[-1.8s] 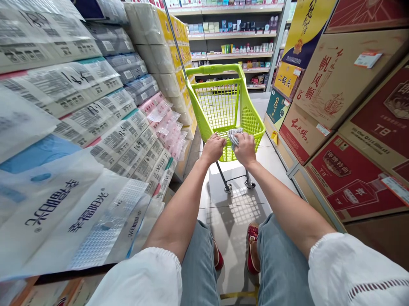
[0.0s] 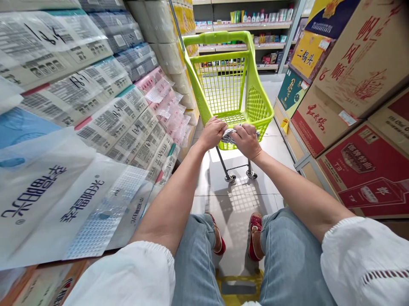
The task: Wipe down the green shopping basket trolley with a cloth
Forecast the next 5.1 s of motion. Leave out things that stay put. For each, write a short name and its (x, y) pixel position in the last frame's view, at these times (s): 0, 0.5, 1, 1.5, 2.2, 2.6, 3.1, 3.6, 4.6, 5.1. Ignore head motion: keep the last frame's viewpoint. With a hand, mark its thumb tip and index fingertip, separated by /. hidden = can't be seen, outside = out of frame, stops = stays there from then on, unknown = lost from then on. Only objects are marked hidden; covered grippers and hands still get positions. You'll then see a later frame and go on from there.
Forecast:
green shopping trolley: (230, 97) (225, 98) (224, 94) (227, 97) (233, 97) (235, 97) (235, 96) stops
grey striped cloth: (231, 134) (237, 142) (239, 143) (237, 134) (237, 128) (237, 149) (248, 132) (244, 133) (236, 139) (242, 136)
left hand: (228, 128)/(227, 133) (230, 124)/(224, 132) (234, 125)/(232, 133) (231, 127)/(229, 136) (230, 128)/(228, 135) (233, 123)/(228, 133) (243, 123)/(241, 130) (239, 125)/(237, 130) (232, 125)/(229, 130) (243, 122)/(238, 132)
right hand: (232, 138)/(230, 136) (240, 144)/(237, 143) (239, 147)/(236, 147) (237, 137)/(233, 136) (239, 131)/(235, 128) (237, 151)/(235, 152) (246, 139)/(244, 138) (245, 135)/(242, 133) (240, 144)/(237, 143) (244, 135)/(238, 134)

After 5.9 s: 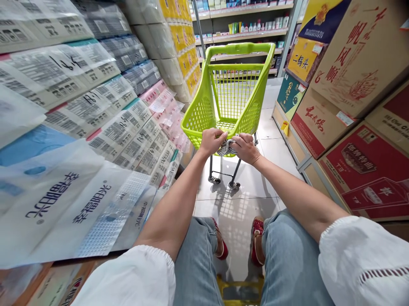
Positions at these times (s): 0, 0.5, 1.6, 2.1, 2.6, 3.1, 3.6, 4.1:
green shopping trolley: (228, 104) (225, 104) (228, 105) (238, 108) (248, 110) (258, 111) (258, 111) (255, 109)
grey striped cloth: (228, 147) (226, 146) (235, 130) (227, 132) (232, 125) (220, 128) (222, 129) (248, 145)
left hand: (228, 133)/(223, 142) (225, 133)/(222, 142) (228, 135)/(224, 144) (219, 136)/(215, 145) (219, 133)/(215, 144) (217, 133)/(217, 140) stops
right hand: (233, 148)/(229, 147) (232, 147)/(228, 146) (236, 127)/(233, 126) (229, 134)/(226, 130) (236, 133)/(235, 122) (224, 139)/(223, 128) (225, 141)/(223, 129) (240, 136)/(241, 135)

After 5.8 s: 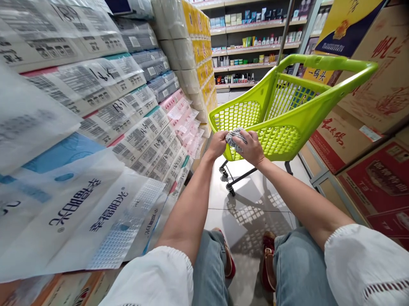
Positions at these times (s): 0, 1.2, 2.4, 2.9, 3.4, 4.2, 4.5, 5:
green shopping trolley: (276, 117) (277, 119) (275, 117) (283, 121) (285, 123) (286, 121) stops
grey striped cloth: (235, 139) (226, 142) (234, 154) (233, 136) (235, 139) (242, 124) (241, 141) (251, 130)
left hand: (229, 137)/(233, 141) (223, 138)/(226, 138) (229, 129)/(229, 136) (227, 130)/(230, 133) (229, 129)/(230, 133) (231, 127)/(230, 134) (238, 126)/(239, 129) (241, 127)/(243, 130)
right hand: (237, 147)/(232, 138) (232, 148)/(226, 143) (236, 158)/(231, 158) (237, 142)/(232, 139) (239, 144)/(234, 140) (244, 130)/(240, 124) (243, 148)/(238, 145) (254, 133)/(249, 128)

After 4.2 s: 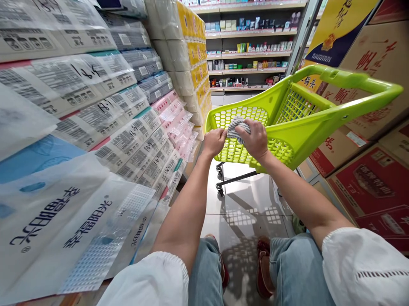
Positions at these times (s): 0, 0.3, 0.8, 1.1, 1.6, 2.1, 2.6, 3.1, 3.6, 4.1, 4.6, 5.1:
green shopping trolley: (281, 127) (281, 126) (281, 125) (281, 127) (283, 125) (280, 125) (278, 123) (278, 121) (279, 122) (273, 120) stops
grey striped cloth: (238, 128) (236, 145) (246, 134) (241, 153) (250, 140) (263, 130) (255, 154) (257, 145) (272, 131) (268, 155) (267, 144) (276, 130)
left hand: (226, 131)/(225, 138) (234, 131)/(235, 134) (237, 131)/(238, 134) (237, 131)/(238, 133) (243, 137)/(243, 131) (248, 145)/(251, 146) (250, 143)/(250, 145) (248, 143)/(249, 146) (252, 144)/(251, 146) (259, 144)/(261, 142) stops
right hand: (240, 135)/(236, 129) (239, 153)/(233, 150) (249, 138)/(245, 132) (244, 157)/(238, 156) (255, 144)/(250, 140) (266, 135)/(262, 130) (258, 158)/(253, 155) (260, 152)/(255, 148) (277, 135)/(273, 129) (272, 158)/(267, 154) (271, 152)/(266, 148) (282, 136)/(278, 130)

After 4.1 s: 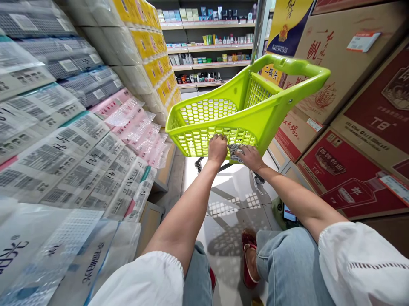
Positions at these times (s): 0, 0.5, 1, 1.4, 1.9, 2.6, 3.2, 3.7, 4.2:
grey striped cloth: (236, 151) (233, 141) (238, 126) (235, 153) (242, 133) (243, 130) (244, 120) (254, 119) (251, 119)
left hand: (224, 142)/(227, 139) (224, 142)/(227, 142) (224, 141)/(227, 142) (223, 141)/(226, 142) (231, 143)/(234, 141) (233, 141)/(233, 143) (237, 125)/(237, 125) (240, 107)/(236, 117) (237, 109)/(234, 118)
right hand: (240, 155)/(235, 151) (238, 149)/(233, 145) (244, 131)/(240, 125) (240, 155)/(235, 153) (247, 138)/(243, 132) (250, 135)/(246, 129) (250, 126)/(246, 119) (256, 124)/(256, 117) (251, 128)/(253, 119)

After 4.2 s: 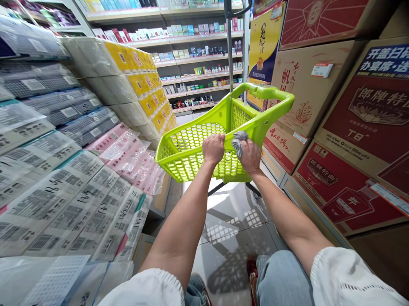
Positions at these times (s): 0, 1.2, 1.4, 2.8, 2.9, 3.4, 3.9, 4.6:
green shopping trolley: (219, 139) (223, 141) (222, 142) (217, 154) (218, 154) (219, 152) stops
grey striped cloth: (239, 141) (237, 125) (222, 135) (190, 163) (197, 158) (196, 159) (199, 156) (192, 161)
left hand: (224, 135)/(223, 143) (224, 138)/(224, 145) (222, 140)/(224, 145) (191, 165)/(194, 169) (190, 164)/(193, 168) (194, 162)/(197, 167) (194, 163)/(197, 166) (196, 165)/(198, 166)
right hand: (239, 150)/(241, 141) (237, 132)/(241, 120) (223, 138)/(226, 129) (191, 167)/(193, 154) (200, 162)/(202, 150) (195, 164)/(198, 150) (200, 160)/(203, 148) (192, 165)/(196, 151)

